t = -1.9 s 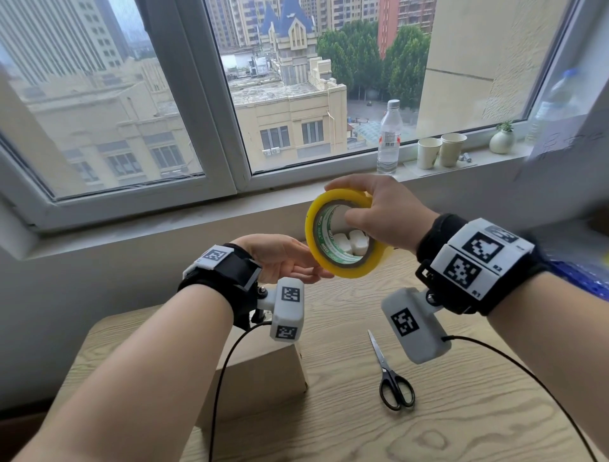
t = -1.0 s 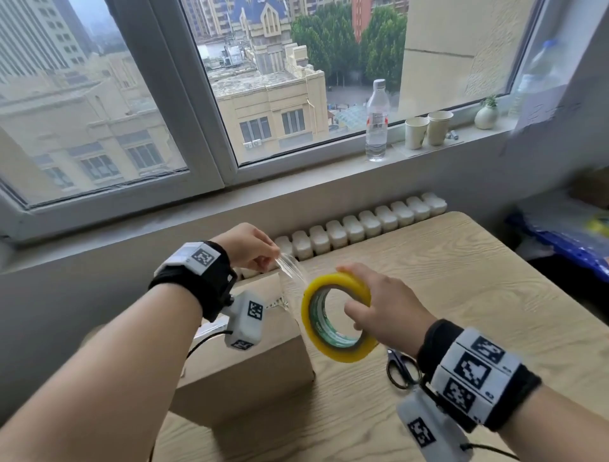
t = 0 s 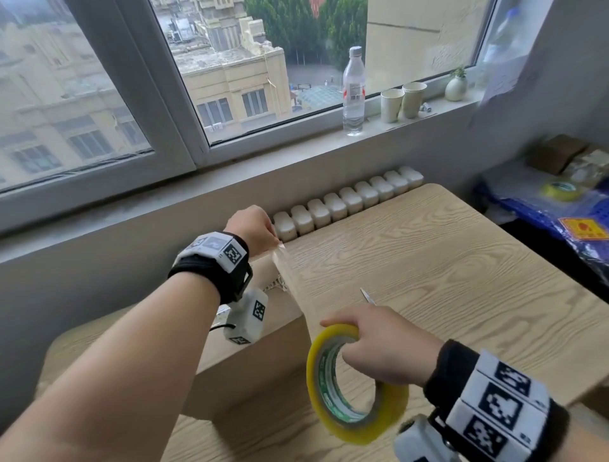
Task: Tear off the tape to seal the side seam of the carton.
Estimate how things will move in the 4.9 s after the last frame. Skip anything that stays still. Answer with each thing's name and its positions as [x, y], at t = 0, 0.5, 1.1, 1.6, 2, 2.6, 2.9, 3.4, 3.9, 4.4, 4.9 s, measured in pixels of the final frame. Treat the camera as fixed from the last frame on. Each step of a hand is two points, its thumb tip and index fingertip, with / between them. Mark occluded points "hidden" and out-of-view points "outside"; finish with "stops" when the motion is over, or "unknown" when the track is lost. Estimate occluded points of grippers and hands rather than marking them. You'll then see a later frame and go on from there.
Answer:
yellow packing tape roll: [356, 384] [350, 384] [350, 385] [353, 393] [352, 394] [349, 397] [347, 399] [346, 403] [345, 403] [341, 407] [336, 401]
left hand: [277, 245]/[275, 248] [278, 242]/[270, 247] [276, 241]/[269, 246] [276, 246]/[269, 251] [273, 248]/[268, 251] [272, 248]/[267, 252] [272, 251]/[267, 256] [275, 255]/[270, 258] [274, 253]/[272, 262] [256, 257]/[269, 261] [269, 265]/[280, 269]
right hand: [347, 344]/[312, 316] [341, 346]/[302, 304] [333, 345]/[303, 302] [336, 350]/[303, 306] [337, 351]/[301, 305] [332, 356]/[299, 309] [332, 355]/[298, 309] [329, 361]/[296, 313] [331, 361]/[295, 314] [324, 366]/[294, 315] [320, 365]/[302, 322]

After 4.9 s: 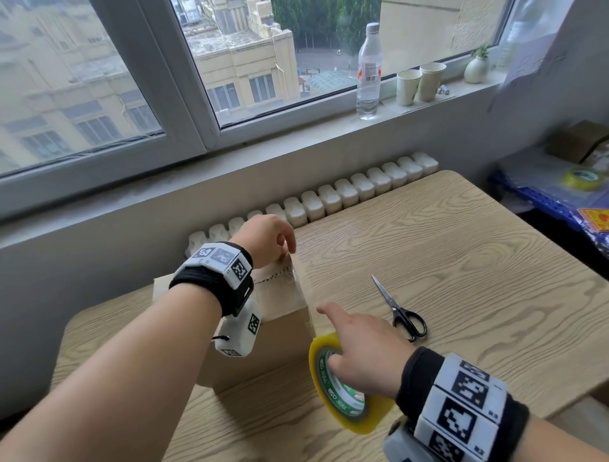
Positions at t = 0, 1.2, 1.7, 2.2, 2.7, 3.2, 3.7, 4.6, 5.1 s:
yellow packing tape roll: [349, 383] [342, 382] [343, 393] [346, 388] [344, 340] [345, 339] [340, 339] [340, 350] [329, 349]
brown cardboard carton: [259, 322] [247, 341] [239, 356] [240, 366] [257, 318] [258, 313] [246, 311] [246, 292] [246, 292]
left hand: [282, 248]/[293, 252] [276, 268]/[284, 268] [272, 295]/[297, 257] [285, 355]/[297, 268] [294, 296]/[294, 250] [317, 285]/[320, 267] [314, 292]/[315, 290] [336, 302]/[339, 305] [328, 306]/[338, 311]
right hand: [334, 348]/[315, 305] [326, 349]/[296, 303] [324, 361]/[298, 313] [322, 359]/[306, 315] [331, 321]/[315, 275] [334, 325]/[321, 280] [329, 328]/[332, 290] [321, 344]/[326, 333] [384, 299]/[384, 302]

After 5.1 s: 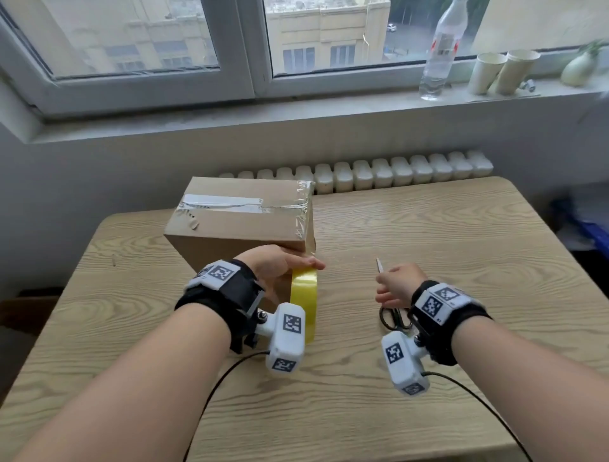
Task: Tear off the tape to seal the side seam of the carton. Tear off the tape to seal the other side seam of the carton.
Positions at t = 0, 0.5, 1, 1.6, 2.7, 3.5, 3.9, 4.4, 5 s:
yellow packing tape roll: [304, 303] [302, 294] [292, 293] [286, 288] [284, 288] [223, 274] [158, 255] [172, 261] [185, 264]
brown cardboard carton: [245, 238] [245, 238] [245, 238] [245, 238] [245, 238] [245, 238] [240, 222] [268, 223] [270, 222]
black-handled scissors: [389, 303] [381, 298] [376, 268] [349, 254] [332, 252] [346, 320] stops
left hand: [315, 264]/[323, 272] [313, 255]/[321, 263] [307, 256]/[314, 262] [301, 255]/[307, 259] [299, 254]/[306, 259] [231, 232]/[241, 239] [157, 210]/[164, 216] [184, 218]/[189, 228] [197, 219]/[203, 227]
right hand: [377, 279]/[376, 283] [385, 305]/[398, 302] [373, 300]/[370, 279] [356, 278]/[339, 271] [333, 277]/[328, 271] [332, 261]/[333, 266] [284, 207]/[294, 210] [319, 202]/[324, 200] [254, 204]/[262, 187]

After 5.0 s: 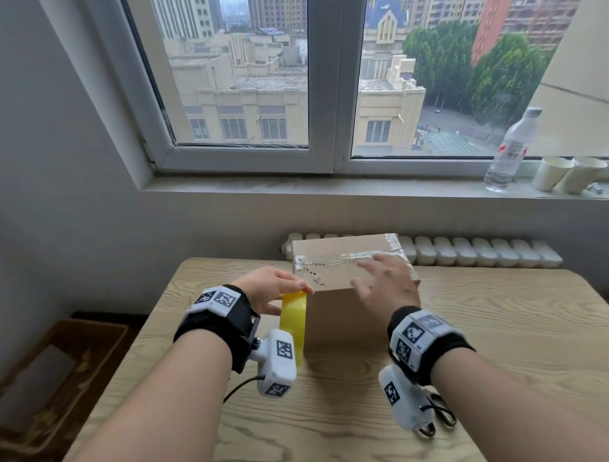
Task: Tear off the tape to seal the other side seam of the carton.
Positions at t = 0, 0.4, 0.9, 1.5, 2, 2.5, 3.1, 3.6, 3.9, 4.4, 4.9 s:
yellow packing tape roll: [293, 326] [317, 342] [315, 295] [330, 271] [322, 247] [321, 259] [327, 316] [337, 343] [338, 332] [346, 338] [360, 365]
brown cardboard carton: [350, 291] [368, 298] stops
left hand: [307, 285]/[313, 293] [331, 303]/[338, 312] [296, 247]/[308, 251] [301, 241]/[290, 225] [299, 218]/[299, 217] [303, 233]/[303, 236] [297, 260]/[295, 262] [302, 265]/[300, 265] [304, 266]/[301, 265] [304, 263]/[301, 264] [306, 262]/[303, 263]
right hand: [354, 277]/[358, 261] [364, 280]/[361, 284] [302, 296]/[300, 288] [329, 301]/[340, 286] [318, 275]/[327, 262] [315, 275]/[324, 251] [306, 321]/[325, 285] [320, 332]/[321, 304] [324, 324]/[324, 305] [332, 332]/[332, 307] [337, 328]/[335, 303]

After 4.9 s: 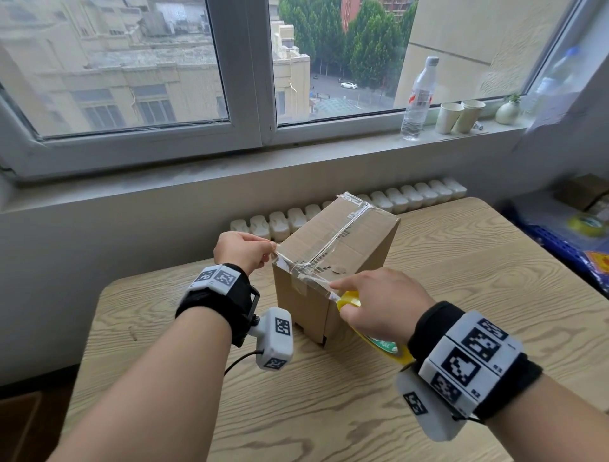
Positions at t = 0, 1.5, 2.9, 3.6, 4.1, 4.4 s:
left hand: [275, 245]/[273, 247] [275, 248]/[275, 249] [288, 244]/[283, 246] [277, 236]/[282, 249] [310, 288]/[324, 276] [315, 291]/[318, 276]

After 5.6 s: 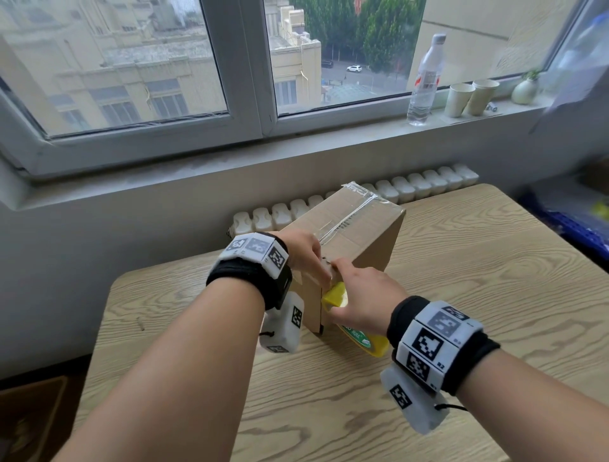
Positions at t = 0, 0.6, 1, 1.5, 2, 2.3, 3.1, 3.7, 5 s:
yellow packing tape roll: [356, 321] [361, 323] [358, 324] [358, 322] [356, 316] [353, 315] [297, 310] [293, 307] [301, 316]
brown cardboard carton: [343, 251] [343, 251] [343, 251] [343, 251] [343, 251] [343, 246] [357, 249] stops
black-handled scissors: hidden hidden hidden hidden hidden hidden hidden [405, 333] [382, 319]
left hand: [331, 283]/[317, 269] [330, 281]/[316, 269] [323, 270]/[312, 282] [281, 242]/[282, 259] [273, 226]/[269, 237] [320, 196]/[329, 200] [299, 272]/[288, 274] [288, 262]/[286, 270] [303, 273]/[300, 281]
right hand: [324, 304]/[331, 267] [326, 308]/[328, 256] [325, 310]/[329, 257] [328, 310]/[328, 254] [325, 303]/[328, 253] [320, 304]/[327, 250] [301, 293]/[297, 247] [394, 311]/[405, 324] [376, 342]/[375, 327]

